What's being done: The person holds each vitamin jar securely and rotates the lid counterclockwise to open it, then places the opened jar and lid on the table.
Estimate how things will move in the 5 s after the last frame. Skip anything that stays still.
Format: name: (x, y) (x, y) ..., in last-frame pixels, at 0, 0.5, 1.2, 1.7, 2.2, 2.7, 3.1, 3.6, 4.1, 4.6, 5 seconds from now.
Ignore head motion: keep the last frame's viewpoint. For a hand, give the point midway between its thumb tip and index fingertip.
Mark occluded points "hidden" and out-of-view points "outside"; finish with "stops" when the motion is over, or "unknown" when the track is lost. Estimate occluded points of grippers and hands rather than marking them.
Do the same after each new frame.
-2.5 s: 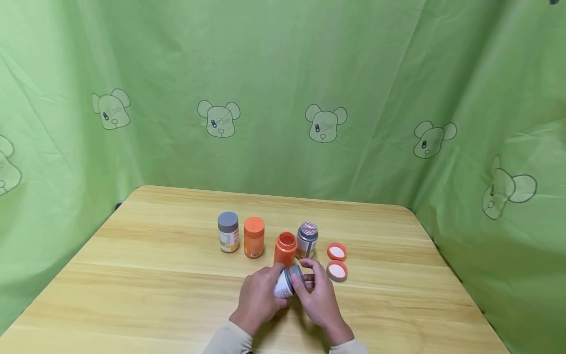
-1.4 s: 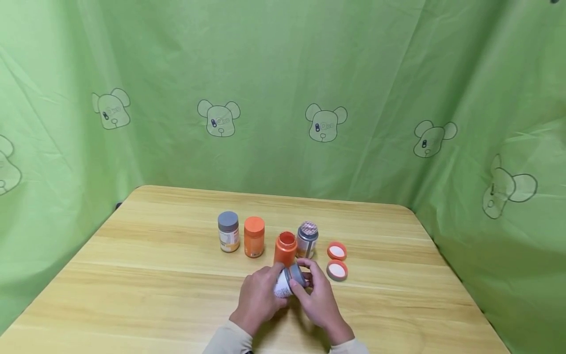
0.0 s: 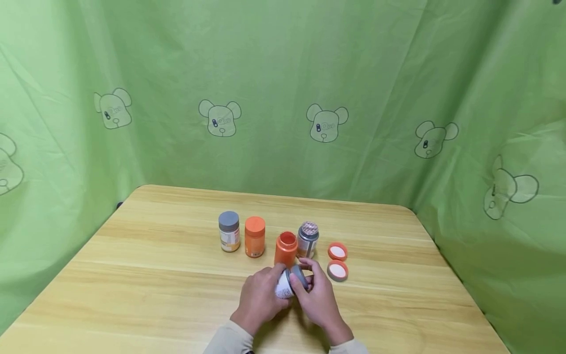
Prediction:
gray vitamin jar with white label: (284, 285) (284, 284) (284, 286) (285, 283) (282, 281) (275, 271) (270, 262) (267, 258) stops
gray lid with orange inside: (298, 278) (299, 276) (300, 278) (302, 275) (317, 267) (344, 264) (360, 261) (359, 261) (354, 258) stops
left hand: (301, 284) (301, 284) (301, 284) (301, 283) (299, 279) (292, 271) (287, 261) (283, 256) (284, 256) (275, 254) (247, 231)
right hand: (308, 265) (308, 266) (307, 266) (311, 265) (322, 258) (354, 256) (372, 261) (371, 264) (367, 264) (367, 257) (374, 251)

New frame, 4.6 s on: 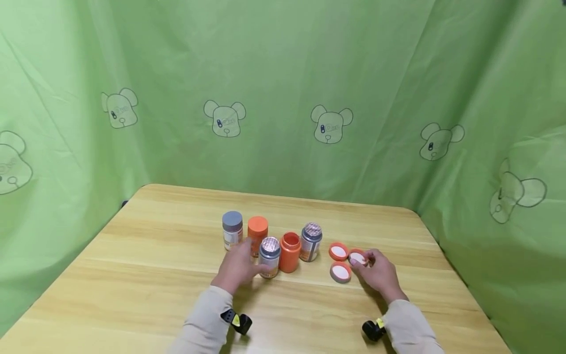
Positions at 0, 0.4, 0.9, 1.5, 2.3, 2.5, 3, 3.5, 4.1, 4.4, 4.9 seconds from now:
gray vitamin jar with white label: (233, 236) (233, 236) (233, 237) (235, 239) (242, 231) (253, 232) (275, 255) (286, 279) (287, 288) stops
gray lid with orange inside: (232, 219) (232, 219) (232, 220) (234, 222) (249, 218) (261, 221) (286, 245) (301, 274) (303, 284) (305, 286) (309, 286)
left hand: (279, 254) (251, 231) (249, 227) (251, 228) (264, 224) (275, 225) (297, 253) (308, 278) (313, 287) stops
right hand: (370, 259) (377, 253) (363, 248) (359, 248) (351, 245) (348, 246) (340, 249) (327, 258) (319, 269) (311, 274) (317, 274)

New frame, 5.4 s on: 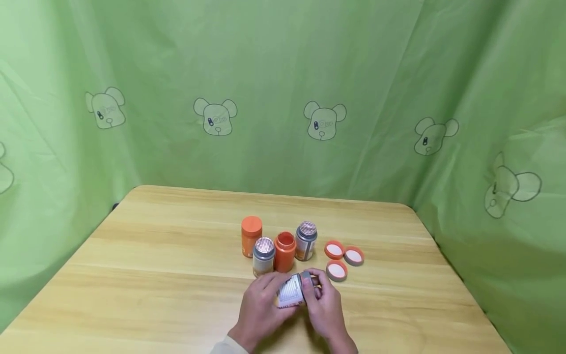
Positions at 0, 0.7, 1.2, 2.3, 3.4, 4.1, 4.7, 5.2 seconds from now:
gray vitamin jar with white label: (288, 292) (286, 287) (282, 282) (285, 286) stops
gray lid with orange inside: (307, 285) (304, 279) (298, 274) (301, 278) stops

